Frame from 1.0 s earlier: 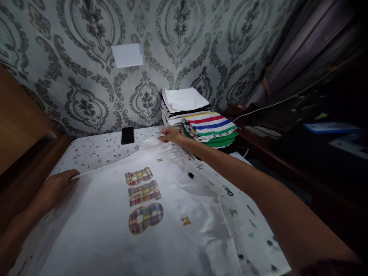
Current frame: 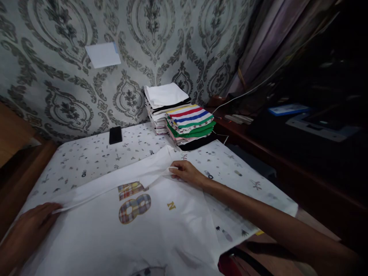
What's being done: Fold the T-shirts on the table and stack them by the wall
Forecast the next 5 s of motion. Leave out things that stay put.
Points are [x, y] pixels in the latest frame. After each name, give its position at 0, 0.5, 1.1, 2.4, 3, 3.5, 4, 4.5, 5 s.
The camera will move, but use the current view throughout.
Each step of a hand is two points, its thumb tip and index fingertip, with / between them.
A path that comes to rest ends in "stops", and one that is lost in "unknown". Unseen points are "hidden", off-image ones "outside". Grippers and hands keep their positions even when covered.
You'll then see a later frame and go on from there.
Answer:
white T-shirt with plaid lettering: [127, 219] [132, 217] [133, 219] [129, 226] [131, 223] stops
left hand: [55, 214]/[69, 210] [56, 197]/[60, 193] [59, 194]/[61, 188] [139, 187]/[142, 187] [139, 186]/[142, 188] [107, 227]/[112, 217] [77, 237]/[80, 216] [118, 203]/[116, 186] [109, 210]/[108, 192]
right hand: [168, 170]/[172, 175] [169, 148]/[162, 147] [170, 145]/[164, 143] [164, 191]/[158, 179] [162, 160]/[158, 152] [182, 184]/[174, 173] [211, 235]/[198, 215] [140, 179]/[137, 172] [122, 185]/[118, 182]

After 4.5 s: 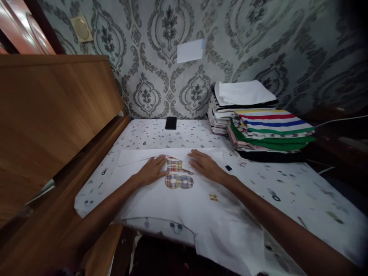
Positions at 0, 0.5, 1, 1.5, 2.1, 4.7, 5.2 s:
white T-shirt with plaid lettering: [175, 190] [175, 190] [175, 190] [175, 190] [175, 190] [170, 174] [170, 173]
left hand: [169, 171]/[168, 160] [162, 172]/[161, 161] [158, 165]/[152, 156] [135, 163]/[132, 156] [136, 160]/[130, 151] unknown
right hand: [190, 162]/[187, 157] [173, 161]/[170, 158] [167, 156]/[163, 157] [163, 161]/[159, 158] [174, 155]/[172, 149] [239, 174]/[238, 187] [226, 166]/[226, 167]

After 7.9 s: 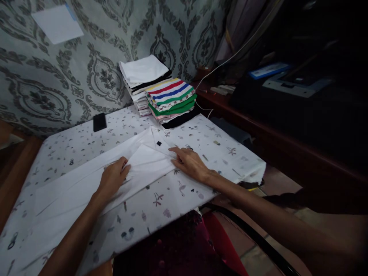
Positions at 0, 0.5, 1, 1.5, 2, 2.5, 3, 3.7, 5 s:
left hand: [129, 165]/[127, 169] [126, 162]/[125, 161] [161, 167]/[168, 164] [162, 171]/[171, 165] [161, 171]/[171, 165] [159, 173]/[167, 164] [126, 185]/[126, 170] [43, 213]/[50, 201] [32, 216]/[30, 205]
right hand: [174, 160]/[168, 151] [179, 154]/[175, 148] [182, 164]/[182, 165] [185, 165]/[183, 165] [180, 172]/[176, 171] [177, 171]/[175, 170] [132, 169]/[128, 158] stops

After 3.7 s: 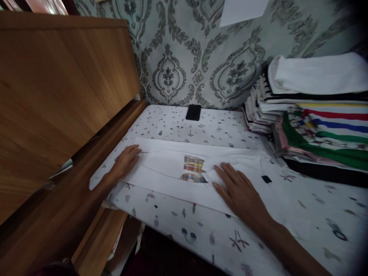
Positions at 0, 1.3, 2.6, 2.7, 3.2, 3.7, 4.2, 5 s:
white T-shirt with plaid lettering: [190, 170] [190, 170] [188, 169] [188, 169] [189, 171] [211, 175] [214, 178] [216, 179]
left hand: [139, 157]/[143, 152] [134, 154]/[134, 146] [136, 138]/[134, 136] [137, 139]/[135, 137] [140, 136]/[138, 132] [186, 137]/[184, 134] [193, 147]/[195, 146] [205, 145]/[199, 145]
right hand: [216, 184]/[214, 167] [217, 183]/[214, 168] [123, 184]/[126, 179] [119, 180]/[121, 177] [131, 171]/[128, 168] [179, 189]/[177, 186] [191, 186]/[188, 187] [199, 195]/[193, 179]

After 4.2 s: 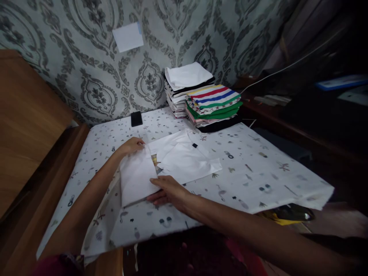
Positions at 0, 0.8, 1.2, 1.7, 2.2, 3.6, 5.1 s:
left hand: [143, 149]/[144, 147] [149, 143]/[147, 145] [147, 145]/[148, 143] [153, 170]/[156, 169] [157, 183]/[159, 170] [125, 153]/[125, 151] [127, 216]/[137, 199]
right hand: [150, 180]/[149, 183] [159, 183]/[153, 174] [162, 184]/[156, 170] [158, 182]/[155, 168] [147, 161]/[143, 154] [143, 157]/[143, 148] [146, 189]/[147, 192]

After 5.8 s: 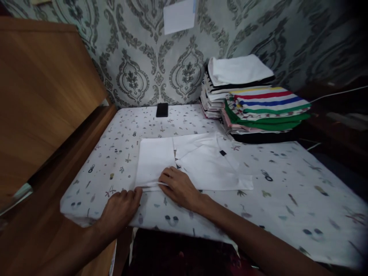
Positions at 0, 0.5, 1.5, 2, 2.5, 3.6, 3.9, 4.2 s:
white T-shirt with plaid lettering: [185, 163] [182, 167] [184, 163] [181, 162] [206, 163] [219, 160] [218, 162] [214, 163]
left hand: [126, 200]/[136, 194] [123, 194]/[122, 195] [154, 153]/[151, 141] [151, 161]/[148, 155] [220, 148]/[217, 140] [239, 165]/[232, 150] [233, 152]/[229, 144] [224, 126]/[219, 128]
right hand: [160, 184]/[161, 185] [159, 184]/[159, 185] [152, 166]/[157, 152] [183, 133]/[177, 130] [228, 138]/[203, 138] [254, 134]/[238, 131] [254, 157]/[247, 153] [256, 169]/[249, 162]

